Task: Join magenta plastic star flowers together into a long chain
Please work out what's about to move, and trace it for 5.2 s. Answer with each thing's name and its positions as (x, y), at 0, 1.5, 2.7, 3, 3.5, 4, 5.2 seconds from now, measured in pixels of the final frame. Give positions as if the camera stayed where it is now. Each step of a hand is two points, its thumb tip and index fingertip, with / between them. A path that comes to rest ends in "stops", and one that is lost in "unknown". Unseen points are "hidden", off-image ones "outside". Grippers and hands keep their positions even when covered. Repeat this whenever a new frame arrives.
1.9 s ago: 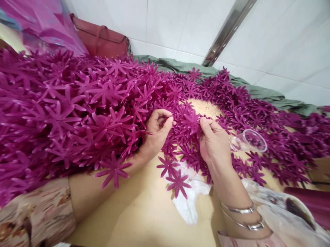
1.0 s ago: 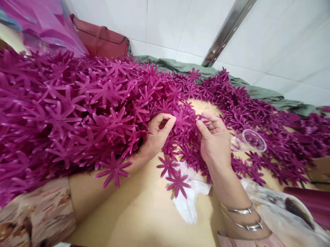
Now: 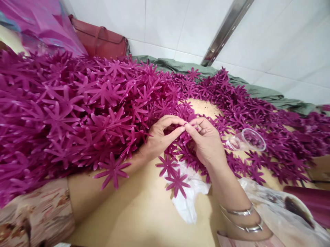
chain of magenta plastic star flowers: (185, 131) (187, 126) (189, 125) (188, 125) (185, 127) (189, 131) (192, 128)
left hand: (184, 128)/(185, 126) (182, 125)/(182, 119) (183, 137)/(192, 132) (178, 137)/(186, 131) (174, 133)/(182, 128) (183, 129)/(191, 124) (191, 138)/(195, 135)
right hand: (185, 125)/(190, 126) (191, 121)/(194, 118) (210, 118)/(210, 116) (209, 119)/(208, 117) (187, 149)/(191, 144) (199, 147)/(199, 147) (201, 148)/(201, 147)

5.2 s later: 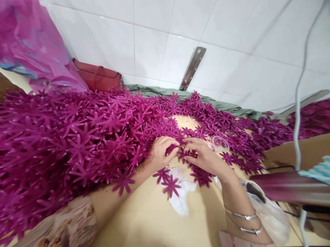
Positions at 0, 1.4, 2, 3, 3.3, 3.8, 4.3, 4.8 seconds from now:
left hand: (177, 149)/(180, 146) (172, 139)/(167, 133) (173, 139)/(165, 137) (173, 140)/(169, 136) (175, 140)/(174, 142) (176, 140)/(174, 144) (175, 140)/(171, 143) (175, 141)/(172, 142)
right hand: (186, 155)/(186, 155) (176, 144)/(185, 126) (173, 145)/(173, 135) (175, 142)/(177, 137) (175, 144)/(175, 131) (174, 146)/(173, 136) (172, 148)/(175, 137) (177, 143)/(177, 142)

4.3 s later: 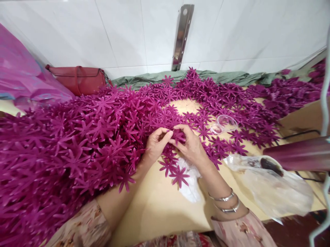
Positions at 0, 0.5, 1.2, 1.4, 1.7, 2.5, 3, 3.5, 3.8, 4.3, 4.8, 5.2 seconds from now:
chain of magenta plastic star flowers: (175, 136) (174, 132) (174, 134) (173, 134) (175, 134) (175, 130) stops
left hand: (173, 131)/(170, 135) (174, 133)/(172, 133) (175, 133)/(172, 132) (177, 135)/(172, 130) (176, 134)/(173, 132) (169, 129)/(164, 129) (173, 132)/(169, 133) (173, 132)/(171, 134) (173, 132)/(171, 134) (169, 128)/(167, 131) (168, 128)/(165, 128) (174, 133)/(172, 131)
right hand: (172, 139)/(173, 128) (176, 133)/(176, 132) (179, 131)/(178, 134) (179, 131)/(178, 135) (182, 130)/(181, 133) (195, 121)/(192, 122) (178, 131)/(177, 132) (179, 131)/(179, 134) (182, 128)/(182, 132) (192, 124)/(194, 125) (193, 125)/(196, 117) (177, 131)/(178, 131)

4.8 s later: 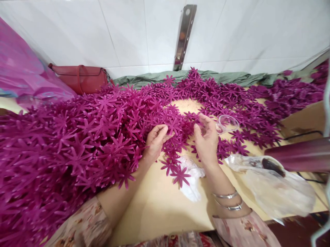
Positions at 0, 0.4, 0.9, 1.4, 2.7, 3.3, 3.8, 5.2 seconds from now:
left hand: (169, 128)/(167, 128) (176, 133)/(173, 130) (177, 134)/(172, 131) (173, 130)/(168, 130) (176, 132)/(171, 132) (172, 130)/(168, 130) (177, 133)/(172, 132) (173, 130)/(169, 130)
right hand: (195, 124)/(198, 117) (179, 130)/(179, 131) (181, 130)/(179, 134) (193, 123)/(193, 128) (183, 128)/(183, 132) (196, 124)/(197, 118) (179, 131)/(178, 132) (195, 123)/(196, 120)

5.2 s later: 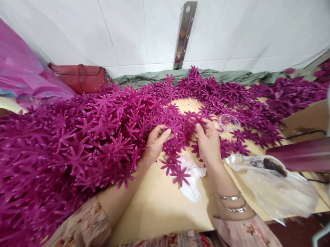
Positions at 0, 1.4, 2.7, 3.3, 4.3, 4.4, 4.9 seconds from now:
left hand: (173, 129)/(168, 129) (180, 136)/(173, 133) (172, 130)/(169, 130) (168, 127)/(165, 127) (173, 132)/(171, 131) (171, 131)/(169, 130) (168, 128)/(164, 127)
right hand: (195, 123)/(196, 120) (180, 130)/(181, 136) (190, 124)/(191, 128) (195, 121)/(195, 125) (181, 128)/(185, 136) (183, 126)/(188, 137) (200, 119)/(197, 125)

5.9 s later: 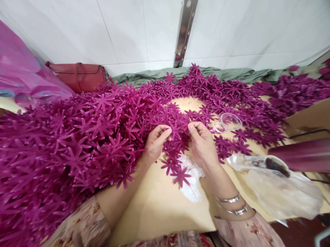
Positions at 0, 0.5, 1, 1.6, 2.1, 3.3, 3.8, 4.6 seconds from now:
left hand: (174, 130)/(171, 130) (169, 127)/(164, 126) (168, 126)/(166, 124) (177, 136)/(177, 133) (173, 134)/(176, 133) (168, 129)/(170, 120) (175, 131)/(170, 122) (174, 129)/(166, 125)
right hand: (187, 124)/(187, 129) (206, 117)/(197, 124) (190, 123)/(190, 128) (177, 131)/(184, 137) (175, 133)/(182, 138) (190, 124)/(191, 120) (180, 130)/(179, 131) (202, 122)/(200, 125)

